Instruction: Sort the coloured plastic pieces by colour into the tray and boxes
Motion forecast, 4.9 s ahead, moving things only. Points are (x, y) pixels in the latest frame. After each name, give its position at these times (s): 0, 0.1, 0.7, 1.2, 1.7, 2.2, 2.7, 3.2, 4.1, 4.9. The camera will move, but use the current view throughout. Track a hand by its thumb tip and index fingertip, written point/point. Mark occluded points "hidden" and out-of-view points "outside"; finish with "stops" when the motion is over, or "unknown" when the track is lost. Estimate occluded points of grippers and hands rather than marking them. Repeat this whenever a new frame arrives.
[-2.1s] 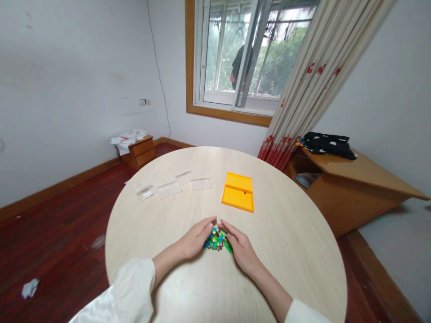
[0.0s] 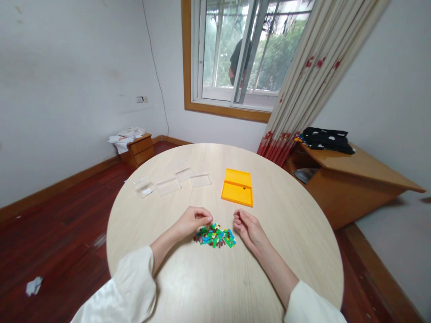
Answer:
small brown plastic piece: (236, 214) (236, 213) (237, 206) (234, 194) stops
small brown plastic piece: hidden hidden hidden hidden hidden hidden (215, 218) (221, 202) (239, 188) (239, 188)
left hand: (215, 220)/(211, 224) (216, 223)/(213, 226) (214, 234)/(217, 236) (211, 211)/(209, 208) (201, 208)/(200, 205) (204, 221)/(208, 221) (210, 210)/(206, 207) (209, 207)/(204, 212) (197, 226)/(201, 229) (206, 206)/(204, 203)
right hand: (238, 211)/(236, 214) (238, 209)/(236, 215) (237, 205)/(237, 206) (241, 195)/(236, 193) (224, 223)/(220, 226) (222, 225)/(217, 227) (218, 220)/(212, 219) (224, 204)/(221, 204) (208, 230)/(205, 229) (207, 228)/(203, 230)

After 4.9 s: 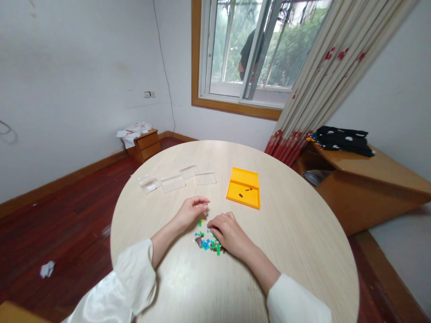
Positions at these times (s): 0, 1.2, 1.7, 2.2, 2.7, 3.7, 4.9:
few brown plastic pieces: hidden hidden (235, 206) (246, 191) stops
left hand: (211, 207)/(208, 204) (220, 218)/(216, 217) (215, 212)/(213, 207) (208, 219)/(211, 219) (208, 223)/(211, 224) (206, 209)/(206, 210) (201, 197)/(209, 197)
right hand: (211, 229)/(207, 231) (217, 215)/(214, 211) (234, 201)/(233, 194) (251, 193)/(250, 186) (219, 222)/(215, 224) (220, 219)/(217, 222) (221, 210)/(212, 206)

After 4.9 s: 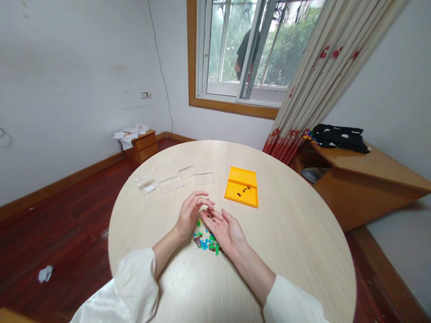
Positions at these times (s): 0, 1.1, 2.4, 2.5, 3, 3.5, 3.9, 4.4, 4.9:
small bunch of brown pieces: (211, 215) (248, 193) (248, 193) (248, 193) (248, 193) (248, 193) hidden hidden hidden
small bunch of brown pieces: hidden hidden hidden hidden (190, 211) (194, 213) (201, 203) (225, 215) (246, 192)
left hand: (198, 197)/(206, 197) (201, 243)/(202, 240) (199, 227)/(194, 224) (197, 239)/(194, 233) (198, 219)/(196, 220) (196, 205)/(199, 205) (195, 190)/(207, 193) (201, 194)/(204, 196) (200, 198)/(201, 200)
right hand: (219, 210)/(210, 206) (218, 228)/(216, 231) (200, 231)/(197, 231) (199, 230)/(198, 232) (198, 232)/(198, 234) (205, 216)/(201, 214) (224, 202)/(216, 201) (231, 201)/(220, 198) (261, 181)/(251, 189)

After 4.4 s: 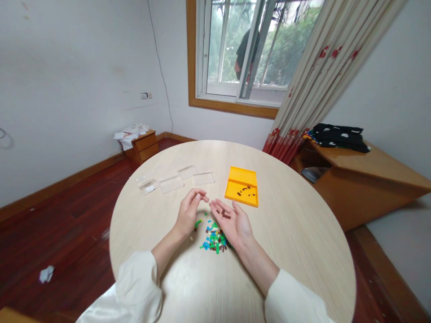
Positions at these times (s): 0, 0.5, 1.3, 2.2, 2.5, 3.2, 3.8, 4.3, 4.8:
small bunch of brown pieces: (225, 214) (246, 192) (242, 190) (242, 190) hidden hidden hidden hidden hidden
left hand: (201, 194)/(205, 195) (200, 198)/(201, 200) (195, 235)/(196, 232) (200, 212)/(196, 213) (206, 234)/(212, 236) (202, 202)/(197, 209) (208, 210)/(200, 215) (210, 229)/(213, 232) (209, 232)/(216, 236)
right hand: (231, 201)/(221, 198) (262, 180)/(252, 188) (223, 221)/(221, 224) (235, 204)/(236, 207) (238, 206)/(236, 206) (228, 233)/(231, 234) (236, 206)/(237, 209) (247, 243)/(245, 240) (248, 239)/(248, 236)

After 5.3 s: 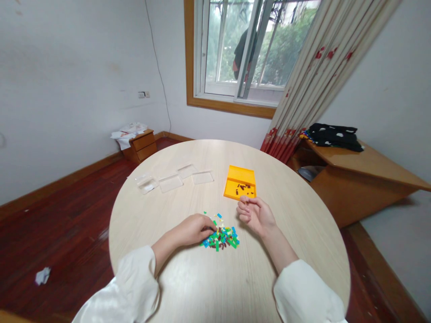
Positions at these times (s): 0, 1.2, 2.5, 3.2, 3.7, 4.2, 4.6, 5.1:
handful of brown pieces: hidden (196, 210) hidden hidden (203, 212) (209, 221) (209, 221) (204, 218)
left hand: (211, 232)/(220, 236) (201, 200)/(203, 205) (212, 231)/(214, 235) (211, 227)/(214, 230) (204, 212)/(204, 210) (208, 205)/(222, 217) (209, 206)/(220, 216) (197, 202)/(190, 206)
right hand: (247, 199)/(248, 203) (220, 230)/(214, 232) (221, 228)/(217, 229) (227, 220)/(223, 221) (228, 212)/(228, 212) (219, 205)/(215, 208) (229, 202)/(211, 198) (226, 229)/(221, 234)

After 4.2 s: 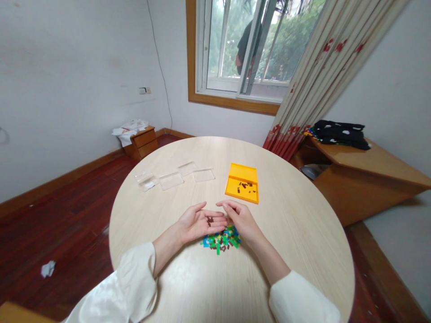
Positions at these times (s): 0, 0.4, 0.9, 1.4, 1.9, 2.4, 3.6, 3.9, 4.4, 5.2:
yellow plastic tray: (242, 182) (242, 182) (242, 182) (242, 182) (242, 182) (242, 182) (233, 191) stops
handful of brown pieces: (209, 220) (210, 220) (204, 216) (199, 212) (202, 213) hidden hidden hidden hidden hidden
left hand: (208, 203)/(223, 216) (209, 204)/(221, 215) (197, 200)/(190, 204) (200, 202)/(211, 206) (207, 209)/(211, 205) unknown
right hand: (220, 204)/(216, 207) (231, 202)/(212, 196) (227, 228)/(222, 233) (224, 221)/(221, 222) (230, 202)/(224, 199) (238, 198)/(233, 193) (226, 204)/(219, 198) (217, 208)/(215, 209) (243, 194)/(241, 191) (213, 208)/(213, 210)

